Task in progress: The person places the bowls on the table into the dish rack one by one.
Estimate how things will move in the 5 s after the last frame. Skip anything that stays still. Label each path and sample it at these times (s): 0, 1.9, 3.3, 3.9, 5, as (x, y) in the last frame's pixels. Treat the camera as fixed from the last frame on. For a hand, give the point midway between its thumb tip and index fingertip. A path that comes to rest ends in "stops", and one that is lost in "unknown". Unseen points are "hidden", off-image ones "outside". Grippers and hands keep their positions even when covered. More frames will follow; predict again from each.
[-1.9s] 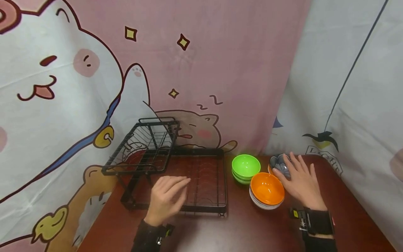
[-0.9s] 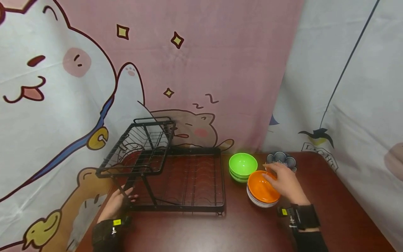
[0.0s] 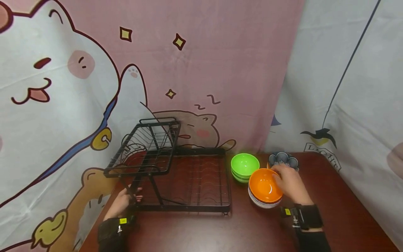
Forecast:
orange bowl: (266, 186) (267, 171) (194, 153) (190, 153) (185, 158)
right hand: (273, 174) (276, 165) (194, 149) (191, 153) (186, 156)

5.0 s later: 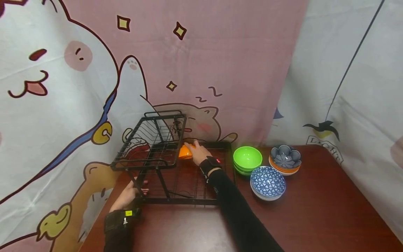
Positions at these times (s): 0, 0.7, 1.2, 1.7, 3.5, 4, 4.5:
right hand: (188, 150) (189, 149) (189, 152) (188, 149) (277, 176) (280, 174) (286, 169)

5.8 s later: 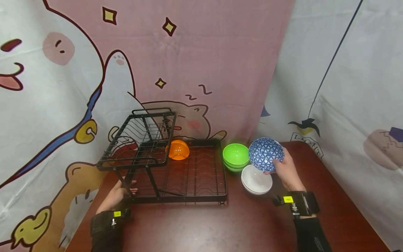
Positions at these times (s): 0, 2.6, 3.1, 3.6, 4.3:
blue and white patterned bowl: (266, 154) (176, 156) stops
right hand: (276, 154) (177, 149) (181, 151) (180, 151) (223, 139)

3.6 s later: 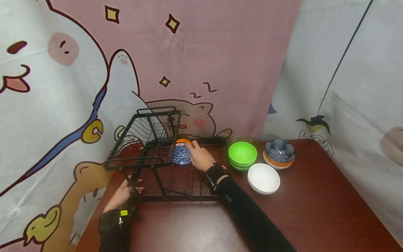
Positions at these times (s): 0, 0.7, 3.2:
right hand: (185, 150) (228, 137) (277, 167)

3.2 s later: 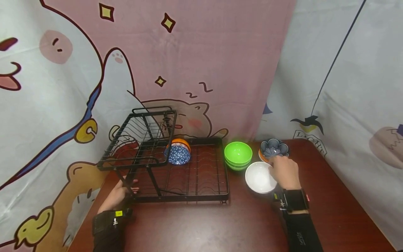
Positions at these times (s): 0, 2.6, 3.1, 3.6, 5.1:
white bowl: (261, 177) (254, 151) (211, 145) (184, 149) (176, 161)
right hand: (272, 167) (262, 149) (220, 139) (187, 145) (178, 155)

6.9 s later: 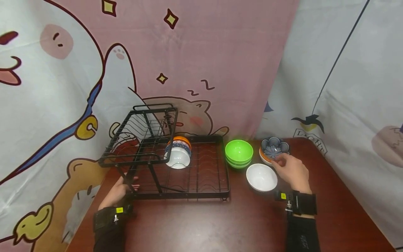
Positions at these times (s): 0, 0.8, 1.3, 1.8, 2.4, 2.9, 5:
white bowl: (261, 178) (265, 174) (277, 155) (278, 156) (267, 154) (237, 151) (175, 164)
right hand: (275, 163) (271, 171) (285, 152) (287, 153) (276, 151) (245, 145) (174, 160)

